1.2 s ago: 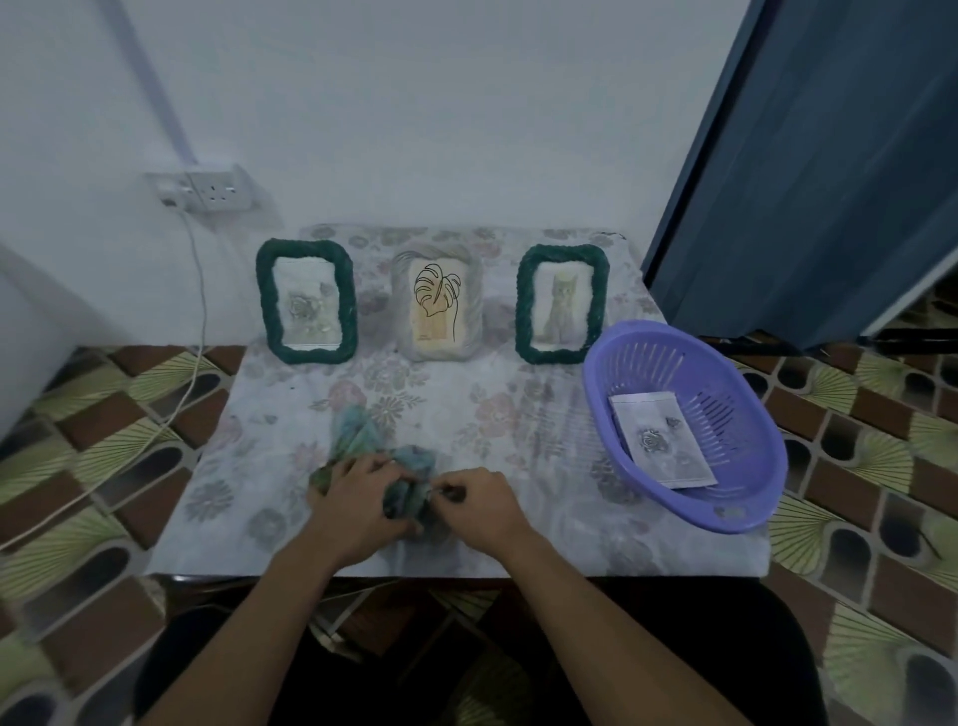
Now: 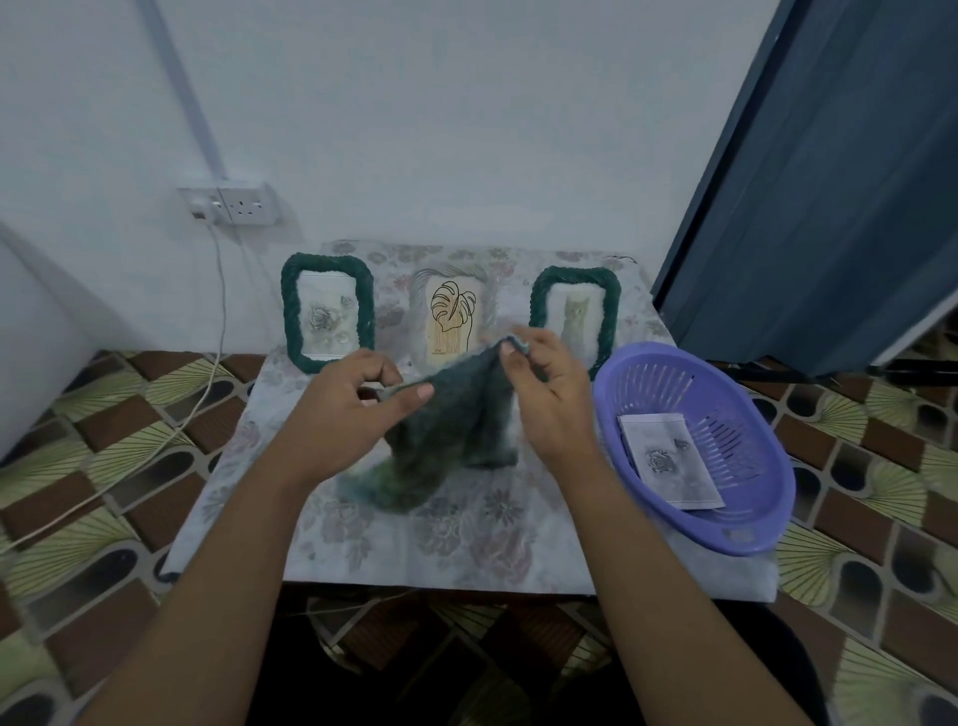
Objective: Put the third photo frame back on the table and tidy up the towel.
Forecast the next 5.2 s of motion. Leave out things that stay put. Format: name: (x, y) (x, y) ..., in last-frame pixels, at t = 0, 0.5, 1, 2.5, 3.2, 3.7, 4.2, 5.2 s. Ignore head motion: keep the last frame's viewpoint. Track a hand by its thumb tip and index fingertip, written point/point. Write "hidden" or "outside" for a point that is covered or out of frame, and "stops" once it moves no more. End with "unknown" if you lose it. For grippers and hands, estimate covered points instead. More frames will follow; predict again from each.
blue-green towel: (445, 424) (481, 430) (467, 402) (442, 456) (447, 449) (448, 451) (431, 450) (381, 449)
left hand: (429, 385)/(392, 407) (418, 427)/(416, 418) (354, 331)/(367, 329) (367, 422)/(350, 444) (430, 422)/(431, 408) (409, 426)/(401, 393) (543, 490)/(527, 461) (357, 450)/(354, 464)
right hand: (503, 343)/(484, 346) (584, 303)/(561, 314) (579, 300)/(557, 313) (518, 418)/(516, 443) (474, 414)/(469, 401) (495, 422)/(500, 394) (513, 410)/(506, 406) (375, 392)/(380, 386)

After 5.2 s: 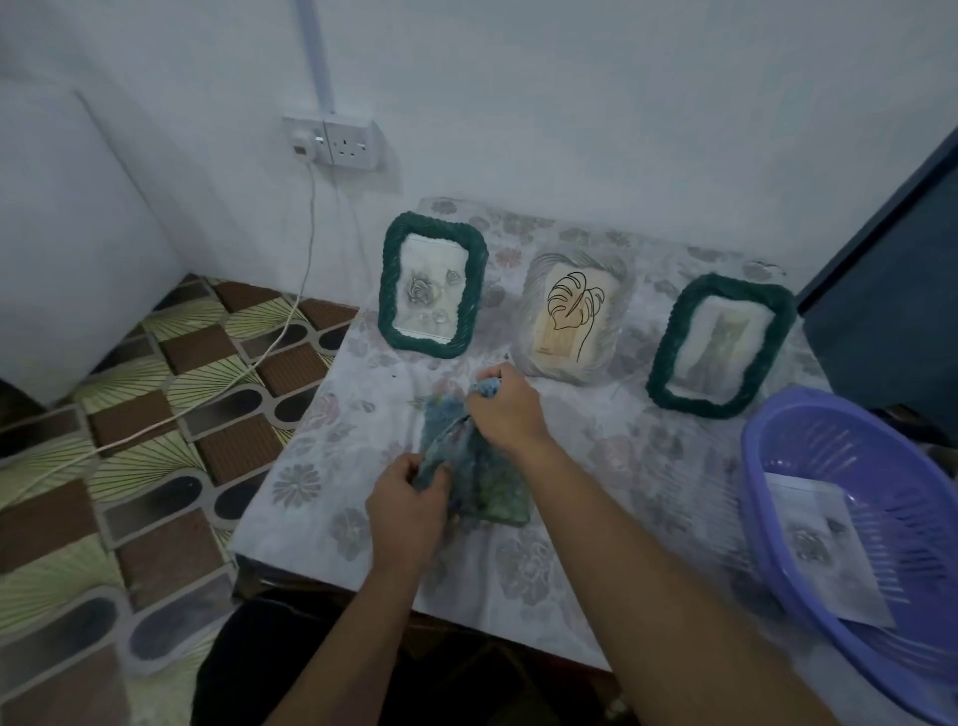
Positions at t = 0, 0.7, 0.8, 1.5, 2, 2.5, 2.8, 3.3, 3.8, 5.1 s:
blue-green towel: (473, 461) (473, 447) (477, 447) (517, 505) (503, 488) (513, 484) (513, 483) (484, 454) (379, 460) (364, 423)
left hand: (448, 459)/(441, 473) (542, 503)/(502, 480) (531, 509)/(498, 483) (473, 512)/(469, 522) (457, 463)/(434, 450) (502, 485)/(490, 440) (499, 489)/(486, 446) (468, 455)/(493, 441) (367, 422)/(378, 432) (395, 428)/(387, 386)
right hand: (474, 392)/(480, 385) (546, 427)/(518, 421) (548, 432)/(530, 424) (560, 500)/(579, 523) (547, 476)/(564, 498) (538, 469)/(568, 478) (530, 467)/(549, 474) (497, 444)/(499, 401) (477, 463)/(474, 426) (464, 463)/(474, 417)

